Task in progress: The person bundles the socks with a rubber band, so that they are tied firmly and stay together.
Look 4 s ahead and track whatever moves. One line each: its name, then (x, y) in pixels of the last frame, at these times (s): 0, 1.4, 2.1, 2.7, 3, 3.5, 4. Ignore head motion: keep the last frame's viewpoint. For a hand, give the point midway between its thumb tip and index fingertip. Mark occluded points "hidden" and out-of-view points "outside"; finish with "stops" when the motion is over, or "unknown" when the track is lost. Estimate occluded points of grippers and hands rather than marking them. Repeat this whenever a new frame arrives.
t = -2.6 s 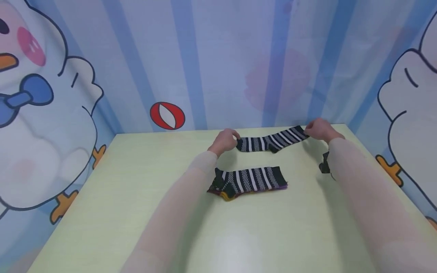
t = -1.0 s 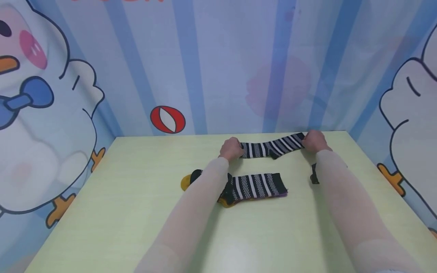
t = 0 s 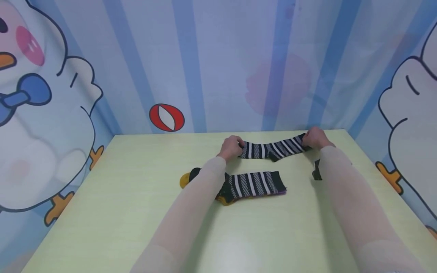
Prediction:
black and white striped sock: (272, 151) (271, 153) (267, 149) (262, 154) (258, 156) (248, 168) (241, 179)
left hand: (240, 147) (238, 146) (234, 142) (227, 143) (222, 144) (212, 151) (206, 158)
right hand: (300, 141) (295, 139) (294, 134) (290, 131) (287, 134) (282, 150) (277, 162)

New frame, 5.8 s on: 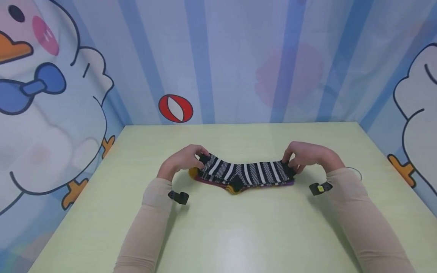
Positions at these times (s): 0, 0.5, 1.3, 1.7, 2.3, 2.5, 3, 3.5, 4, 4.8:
left hand: (207, 159) (205, 157) (205, 162) (205, 165) (214, 167) (226, 170) (228, 180) (226, 184) (228, 185) (231, 163)
right hand: (281, 162) (280, 163) (280, 168) (280, 168) (273, 167) (266, 168) (265, 170) (265, 172) (265, 172) (263, 166)

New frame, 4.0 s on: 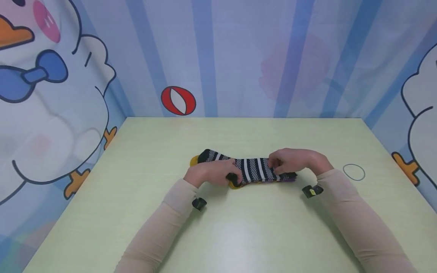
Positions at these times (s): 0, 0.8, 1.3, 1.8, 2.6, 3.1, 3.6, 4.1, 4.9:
stack of purple, red and yellow socks: (236, 187) (236, 187) (236, 187) (236, 187) (236, 187) (236, 187) (236, 187) (236, 187) (236, 176)
left hand: (230, 179) (234, 157) (233, 144) (232, 142) (251, 153) (272, 159) (275, 166) (274, 175) (264, 176)
right hand: (268, 168) (265, 161) (259, 145) (256, 141) (284, 142) (320, 144) (338, 158) (338, 166) (342, 164)

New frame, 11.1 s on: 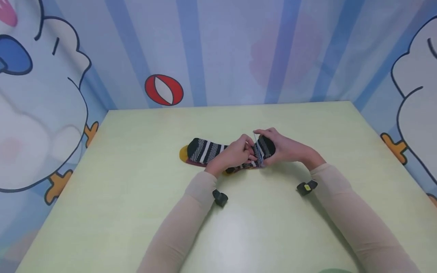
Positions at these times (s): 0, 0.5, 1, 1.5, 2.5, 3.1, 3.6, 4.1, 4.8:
thin blue rubber band: (258, 149) (258, 151) (262, 155) (262, 156) (263, 155) (272, 157) (278, 149) (278, 155) (268, 138)
right hand: (255, 145) (254, 147) (256, 133) (256, 125) (260, 149) (279, 159) (293, 143) (283, 149) (267, 119)

